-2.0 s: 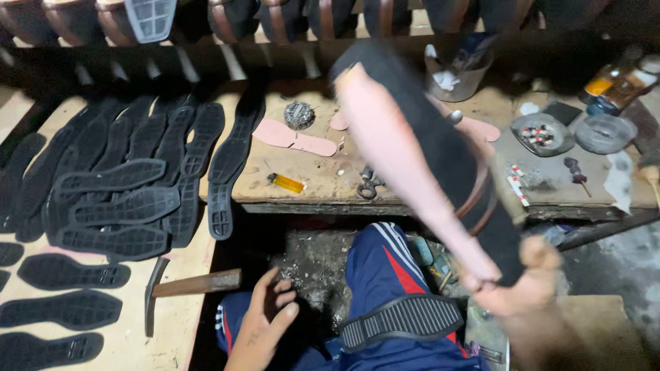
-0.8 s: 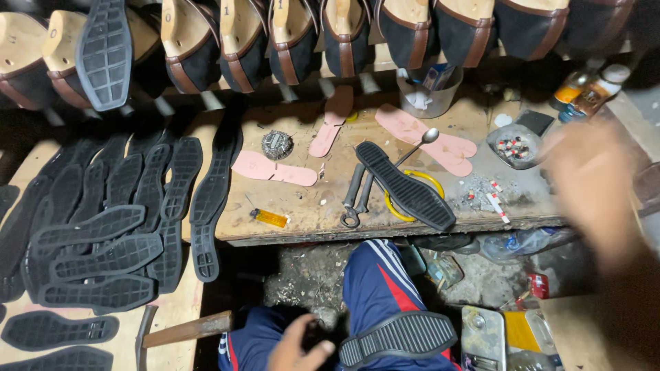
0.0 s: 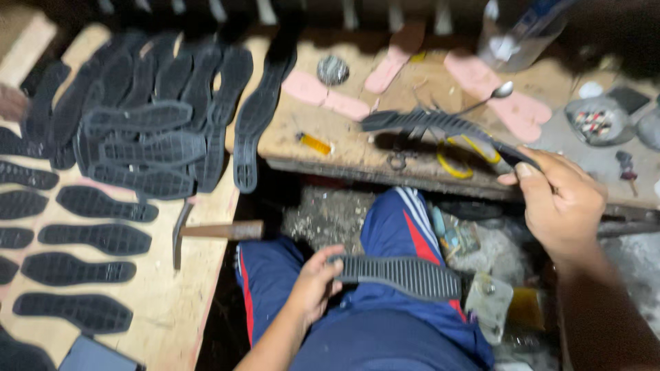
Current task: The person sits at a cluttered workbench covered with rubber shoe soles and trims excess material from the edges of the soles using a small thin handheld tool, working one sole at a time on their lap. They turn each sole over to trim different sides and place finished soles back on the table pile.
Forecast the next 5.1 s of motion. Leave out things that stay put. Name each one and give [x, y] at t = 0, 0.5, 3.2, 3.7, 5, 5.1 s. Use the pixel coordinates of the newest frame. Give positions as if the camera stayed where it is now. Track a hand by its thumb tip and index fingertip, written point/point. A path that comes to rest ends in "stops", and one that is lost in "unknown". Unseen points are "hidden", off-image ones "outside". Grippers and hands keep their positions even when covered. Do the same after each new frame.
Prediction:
black rubber sole: [397, 276] [401, 295] hidden hidden hidden hidden
black rubber sole: [452, 128] [402, 288] hidden [428, 115] stops
black rubber sole: hidden hidden outside [242, 85] [292, 280] [293, 277]
left hand: [342, 260]/[347, 246] [349, 273]/[356, 273] [282, 241]/[280, 232] [278, 258]/[276, 250] [276, 283]/[303, 251] [273, 279]/[303, 250]
right hand: [524, 172]/[518, 161] [474, 310]/[467, 297] outside [278, 93]/[262, 41] [375, 197]/[367, 189] [380, 192]/[377, 186]

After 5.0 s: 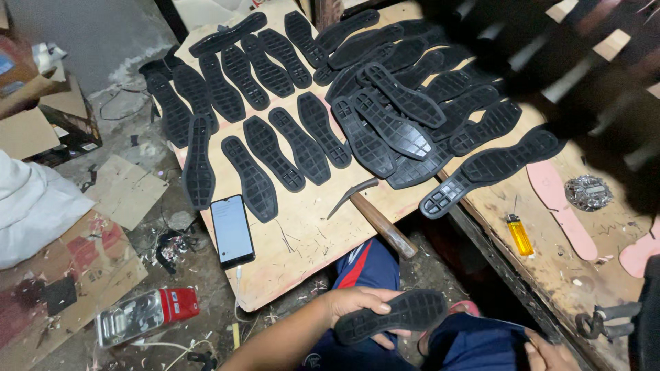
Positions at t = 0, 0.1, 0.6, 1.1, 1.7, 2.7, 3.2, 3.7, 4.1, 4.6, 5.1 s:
black rubber sole: [392, 315] [394, 313] [396, 308] [400, 307] [406, 312] [407, 200] [393, 203] stops
left hand: [392, 311]/[423, 305] [392, 306]/[422, 303] [392, 302]/[423, 303] [387, 308]/[422, 298] [387, 311]/[415, 311] [383, 210]/[393, 195] [394, 283]/[397, 276] [398, 286]/[399, 277] [393, 280]/[393, 274] stops
right hand: [515, 325]/[512, 311] [521, 326]/[521, 316] [533, 317]/[534, 321] [527, 326]/[532, 325] [522, 316]/[524, 315] [530, 341]/[534, 345] [527, 341]/[529, 340] [485, 321]/[487, 312] [400, 308]/[401, 302] [452, 219]/[451, 212] [502, 171]/[515, 178]

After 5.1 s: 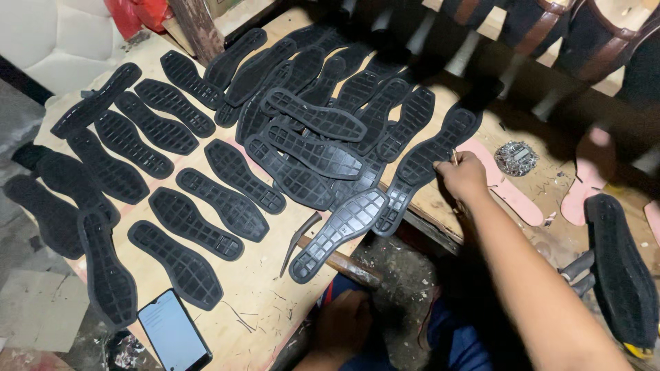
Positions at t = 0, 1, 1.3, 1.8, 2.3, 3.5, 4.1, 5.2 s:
black rubber sole: [337, 234] [337, 234] [337, 234] [337, 234] [340, 234] [384, 163] [396, 136] [396, 136]
black rubber sole: [437, 147] [408, 139] [402, 162] [408, 133] [418, 124] stops
black rubber sole: [396, 204] [396, 204] [396, 204] [396, 204] [396, 204] [396, 204] [411, 189] [390, 327]
left hand: [365, 302]/[365, 301] [366, 307]/[366, 300] [365, 304]/[366, 299] [366, 305]/[366, 298] [367, 306]/[368, 297] [365, 305]/[368, 297] [364, 306]/[366, 298] [319, 282]/[378, 269]
right hand: [432, 157]/[446, 159] [423, 165]/[423, 142] [418, 190]/[417, 166] [420, 152]/[422, 129] [379, 217]/[381, 228] [416, 157]/[412, 148] [385, 230]/[381, 239] outside/[415, 347]

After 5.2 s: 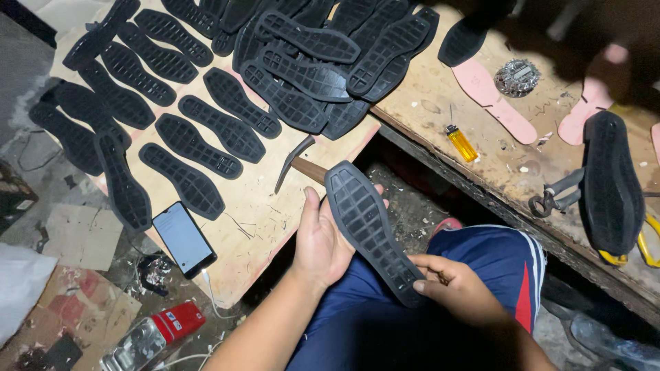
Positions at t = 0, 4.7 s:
black rubber sole: [372, 231] [283, 131]
left hand: [305, 188]/[362, 178] [271, 140]/[269, 104]
right hand: [416, 287]/[402, 262] [487, 283]/[504, 278]

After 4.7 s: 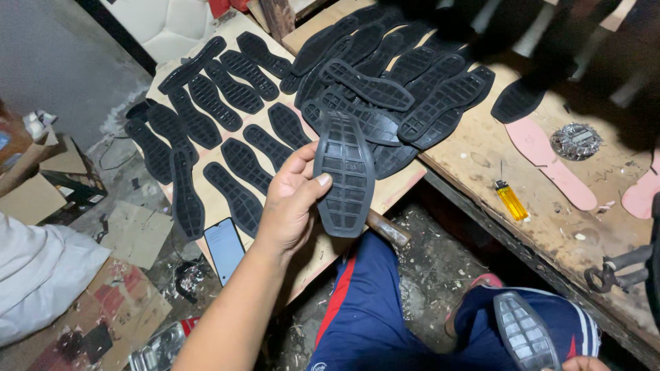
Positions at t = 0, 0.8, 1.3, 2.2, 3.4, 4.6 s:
black rubber sole: [343, 173] [325, 220] [326, 225] [326, 225] [326, 225] [354, 286]
black rubber sole: [528, 335] [535, 356] [500, 346] stops
black shoe on a last with pink insole: hidden hidden hidden hidden [309, 315] [346, 296]
left hand: [327, 178]/[329, 145] [300, 234]/[299, 216] [371, 286]/[360, 288] [383, 288]/[377, 288] [294, 308]/[293, 275] [290, 243]/[323, 221]
right hand: [530, 355]/[552, 353] [536, 363]/[554, 351] [590, 284]/[608, 257] outside [362, 257]/[354, 240] [380, 299]/[370, 294]

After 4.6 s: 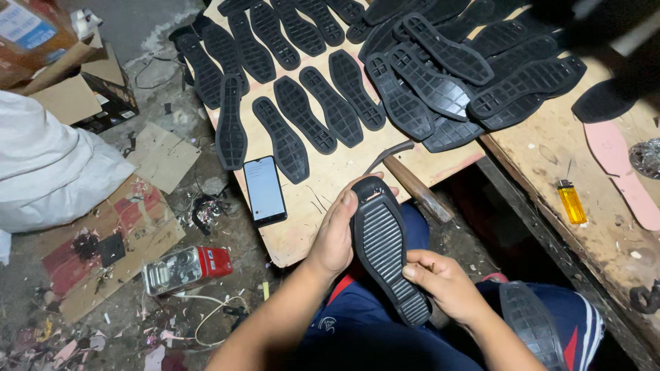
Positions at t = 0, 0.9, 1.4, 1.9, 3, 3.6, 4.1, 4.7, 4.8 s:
black rubber sole: [388, 250] [385, 251] [367, 212] [364, 213] [408, 217] [416, 224] [431, 235] [435, 236] [435, 239]
black shoe on a last with pink insole: [379, 258] [378, 259] [357, 231] [356, 233] [421, 222] [435, 226] [424, 239] [413, 242] [414, 243]
left hand: [345, 191]/[378, 178] [381, 221]/[380, 184] [347, 165]/[346, 160] [341, 169]/[343, 163] [423, 236]/[412, 207] [428, 248]/[423, 211] [438, 264]/[438, 214] [447, 265]/[432, 215] [452, 265]/[439, 222]
right hand: [408, 269]/[396, 263] [406, 265]/[395, 261] [396, 283]/[406, 245] [389, 281]/[402, 247] [418, 312]/[463, 256] [423, 321]/[460, 284] [439, 322]/[449, 279] [448, 312]/[448, 278] [454, 307]/[451, 278]

